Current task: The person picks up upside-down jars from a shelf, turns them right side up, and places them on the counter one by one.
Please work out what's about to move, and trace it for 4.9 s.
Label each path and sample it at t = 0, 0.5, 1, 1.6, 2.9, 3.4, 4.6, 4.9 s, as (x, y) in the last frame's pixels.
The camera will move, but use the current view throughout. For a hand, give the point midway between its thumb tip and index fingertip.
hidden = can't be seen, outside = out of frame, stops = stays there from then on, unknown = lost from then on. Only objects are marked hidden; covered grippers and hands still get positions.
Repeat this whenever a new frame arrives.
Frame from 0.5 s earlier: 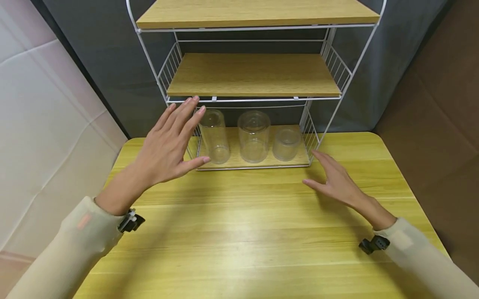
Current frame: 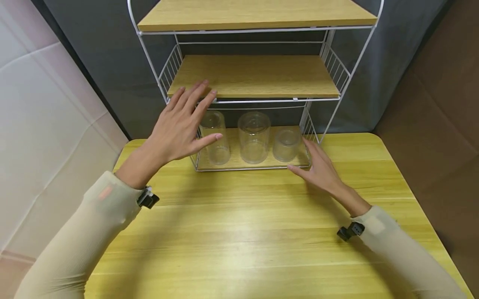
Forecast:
short frosted plastic jar: (287, 145) (287, 145) (287, 145) (286, 144) (278, 162) (268, 165) (251, 163) (240, 167)
left hand: (208, 114) (211, 112) (213, 111) (213, 111) (213, 121) (236, 161) (232, 165) (225, 164)
right hand: (284, 152) (279, 144) (277, 140) (278, 139) (272, 156) (267, 158) (260, 162) (265, 158)

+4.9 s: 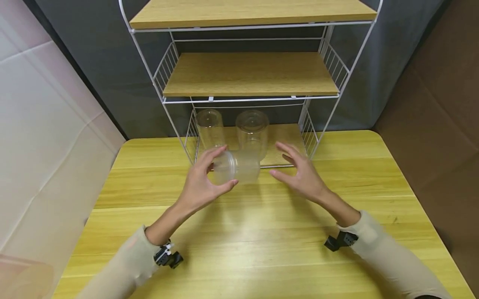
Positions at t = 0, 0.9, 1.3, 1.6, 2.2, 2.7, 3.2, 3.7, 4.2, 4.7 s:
short frosted plastic jar: (237, 167) (186, 183) (167, 190) (160, 196) (158, 202) (156, 202) (154, 201) stops
left hand: (222, 164) (176, 176) (160, 183) (153, 188) (152, 196) (153, 196) (172, 175) (191, 152) (195, 135) (198, 125)
right hand: (263, 157) (277, 117) (278, 108) (277, 106) (277, 106) (277, 105) stops

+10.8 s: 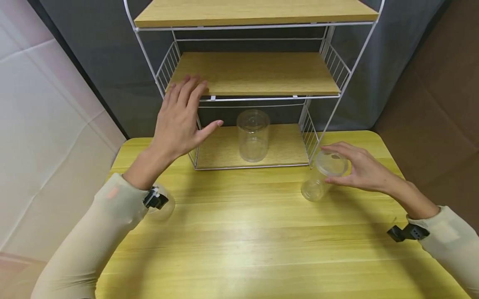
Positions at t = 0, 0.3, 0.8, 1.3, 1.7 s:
right hand: (313, 165) (314, 164) (305, 151) (272, 142) (256, 135)

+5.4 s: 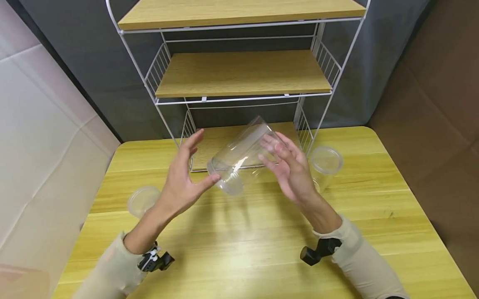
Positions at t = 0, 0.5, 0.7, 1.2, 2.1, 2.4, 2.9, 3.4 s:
wide clear plastic jar: (244, 155) (245, 152) (241, 156) (228, 163) (236, 172) (238, 177) (240, 181) (240, 183)
left hand: (202, 150) (213, 163) (209, 164) (204, 161) (222, 168) (225, 172) (230, 175) (232, 176)
right hand: (261, 138) (264, 144) (259, 151) (248, 157) (238, 181) (239, 185) (240, 188) (241, 190)

